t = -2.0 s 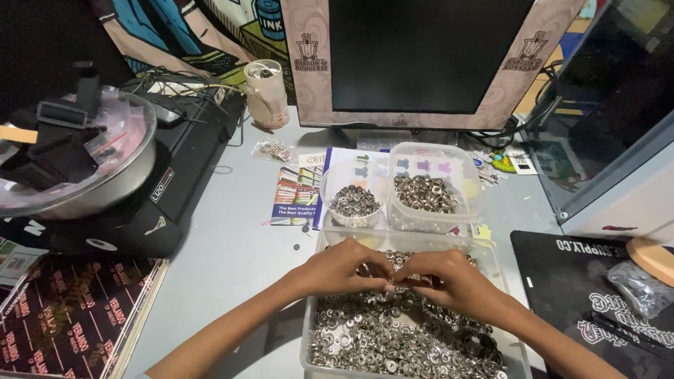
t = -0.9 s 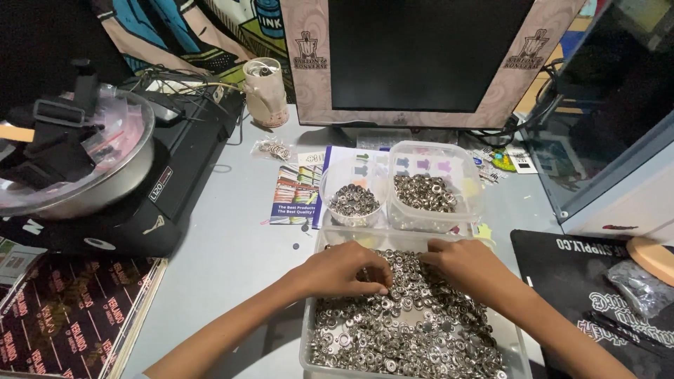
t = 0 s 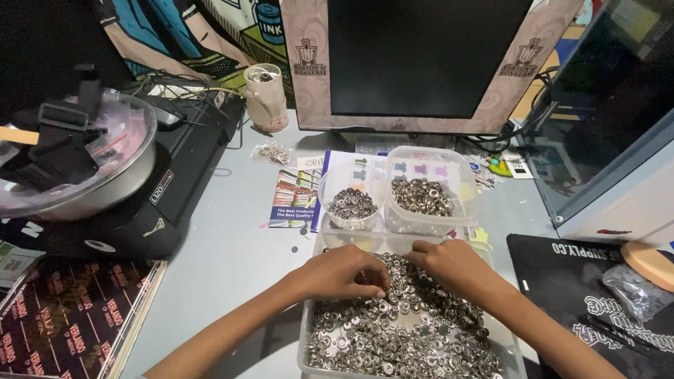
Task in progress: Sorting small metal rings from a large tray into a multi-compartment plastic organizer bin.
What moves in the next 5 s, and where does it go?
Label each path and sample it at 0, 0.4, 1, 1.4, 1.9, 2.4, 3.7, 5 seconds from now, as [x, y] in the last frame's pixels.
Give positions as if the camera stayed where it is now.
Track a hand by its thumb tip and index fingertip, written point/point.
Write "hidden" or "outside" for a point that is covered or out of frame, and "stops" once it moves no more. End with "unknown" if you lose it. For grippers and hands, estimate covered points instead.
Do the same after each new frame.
left hand: [382, 295]/[387, 290] [382, 296]/[384, 292] [390, 334]/[410, 289] [381, 361]/[365, 300] [379, 358]/[377, 306] [366, 267]/[374, 254] [396, 271]/[395, 248] [391, 274]/[390, 271]
right hand: [425, 260]/[411, 261] [425, 260]/[412, 255] [426, 283]/[411, 263] [431, 318]/[430, 297] [388, 343]/[377, 312] [399, 264]/[393, 257] [400, 260]/[397, 245] [425, 241]/[420, 218]

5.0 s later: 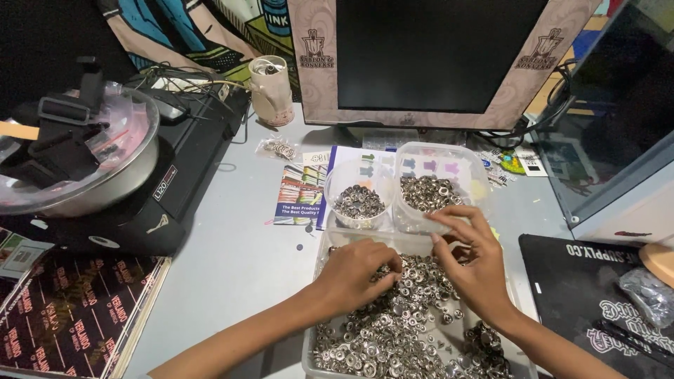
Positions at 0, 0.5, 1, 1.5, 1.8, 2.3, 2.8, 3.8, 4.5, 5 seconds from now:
small metal ring: hidden hidden hidden hidden hidden [402, 257] [361, 211] hidden hidden hidden
small metal ring: hidden hidden hidden hidden hidden hidden hidden [401, 257] [407, 258] [396, 244]
left hand: [397, 276]/[396, 273] [383, 291]/[388, 278] [379, 284]/[388, 270] [377, 283]/[386, 269] [376, 278]/[390, 269] [400, 264]/[406, 244] [360, 215]/[367, 208] [399, 259]/[400, 240] [401, 265]/[406, 255] [396, 251]/[393, 243]
right hand: [434, 242]/[428, 219] [407, 289]/[405, 284] [415, 290]/[405, 285] [409, 297]/[394, 277] [408, 298]/[402, 293] [406, 265]/[402, 258] [396, 306]/[392, 303] [406, 267]/[405, 253] [414, 265]/[411, 257] [420, 258]/[417, 254]

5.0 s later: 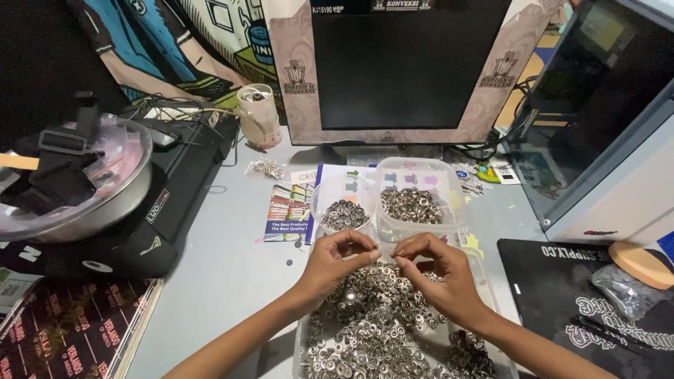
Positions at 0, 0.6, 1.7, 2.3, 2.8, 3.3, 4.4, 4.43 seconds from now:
left hand: [378, 257]/[375, 250] [361, 236]/[364, 214] [334, 217]/[340, 194] [380, 272]/[383, 259] [379, 282]/[382, 269] [378, 268]/[379, 263] [379, 278]/[387, 265] [379, 279]/[387, 266]
right hand: [400, 262]/[397, 258] [394, 265]/[390, 259] [387, 374]/[356, 344] [382, 283]/[382, 277] [391, 280]/[382, 269] [386, 274]/[385, 270] [378, 333]/[377, 327] [377, 329]/[377, 325]

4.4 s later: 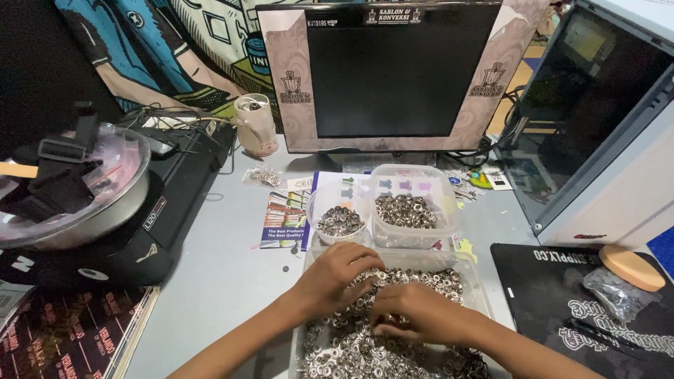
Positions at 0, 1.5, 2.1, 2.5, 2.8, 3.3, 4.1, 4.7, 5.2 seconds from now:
small metal ring: hidden hidden hidden hidden hidden hidden [389, 282] [371, 248] hidden
left hand: [375, 283]/[383, 270] [374, 279]/[378, 273] [373, 281]/[376, 274] [329, 216]/[330, 209] [360, 249]/[366, 230] [362, 262]/[363, 261] [384, 278]/[387, 268] [372, 255]/[367, 248] [341, 228]/[338, 214]
right hand: [373, 332]/[374, 329] [381, 287]/[379, 275] [382, 284]/[378, 275] [374, 308]/[364, 284] [379, 360]/[361, 340] [403, 296]/[398, 291] [391, 292]/[386, 286] [393, 281]/[384, 265] [401, 295]/[393, 286]

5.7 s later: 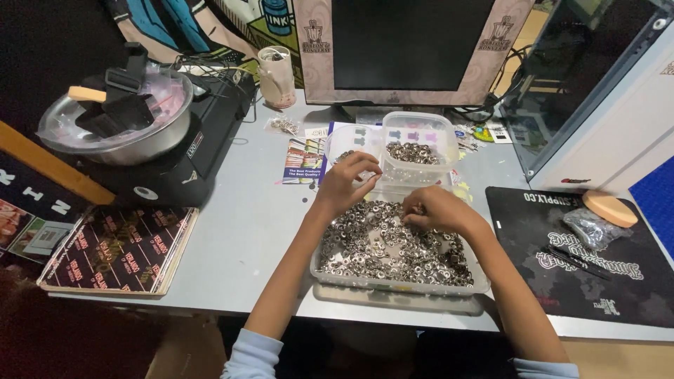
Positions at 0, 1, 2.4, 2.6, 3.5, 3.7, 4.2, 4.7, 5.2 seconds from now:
small metal ring: hidden hidden hidden hidden hidden [404, 234] [399, 213] hidden hidden
left hand: [377, 178]/[379, 175] [383, 191]/[385, 186] [385, 205]/[386, 201] [384, 206]/[385, 201] [384, 206]/[386, 201] [384, 206]/[386, 202] [394, 214]/[397, 206] [389, 228]/[392, 222] [390, 227]/[393, 220]
right hand: [404, 225]/[400, 218] [392, 226]/[390, 223] [391, 256]/[386, 245] [394, 229]/[390, 225] [402, 228]/[401, 226] [405, 238]/[401, 232] [402, 216]/[396, 213] [422, 180]/[424, 150] [413, 235]/[406, 218]

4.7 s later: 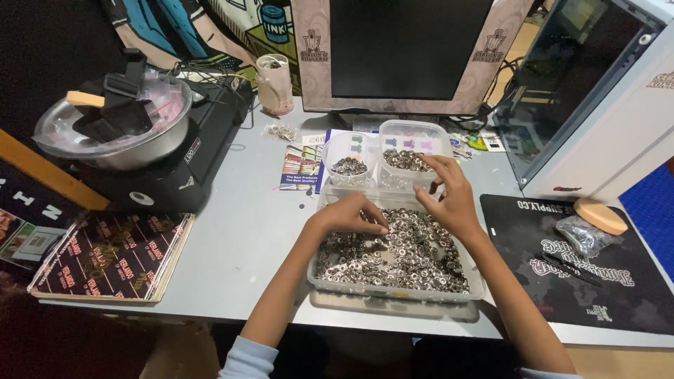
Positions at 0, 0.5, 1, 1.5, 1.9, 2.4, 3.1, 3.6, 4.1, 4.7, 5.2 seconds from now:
small metal ring: hidden hidden [391, 232] [398, 220] [396, 217] hidden hidden hidden hidden hidden hidden
small metal ring: hidden hidden hidden hidden hidden hidden hidden [393, 231] [392, 233] [389, 207] hidden
left hand: [385, 235]/[388, 229] [386, 235]/[389, 227] [388, 225]/[392, 219] [389, 221]/[391, 212] [391, 223]/[393, 213] [389, 225]/[391, 215] [388, 226]/[392, 216] [389, 237]/[392, 231] [387, 241]/[389, 234] [389, 214]/[390, 209] [350, 160]/[344, 147]
right hand: [418, 188]/[419, 158] [408, 243]/[402, 225] [393, 236]/[383, 231] [400, 227]/[402, 224] [402, 222]/[398, 217] [423, 187]/[422, 158] [408, 238]/[404, 231] [399, 233]/[391, 229] [396, 234]/[389, 231] [405, 224]/[404, 219] [423, 237]/[418, 231]

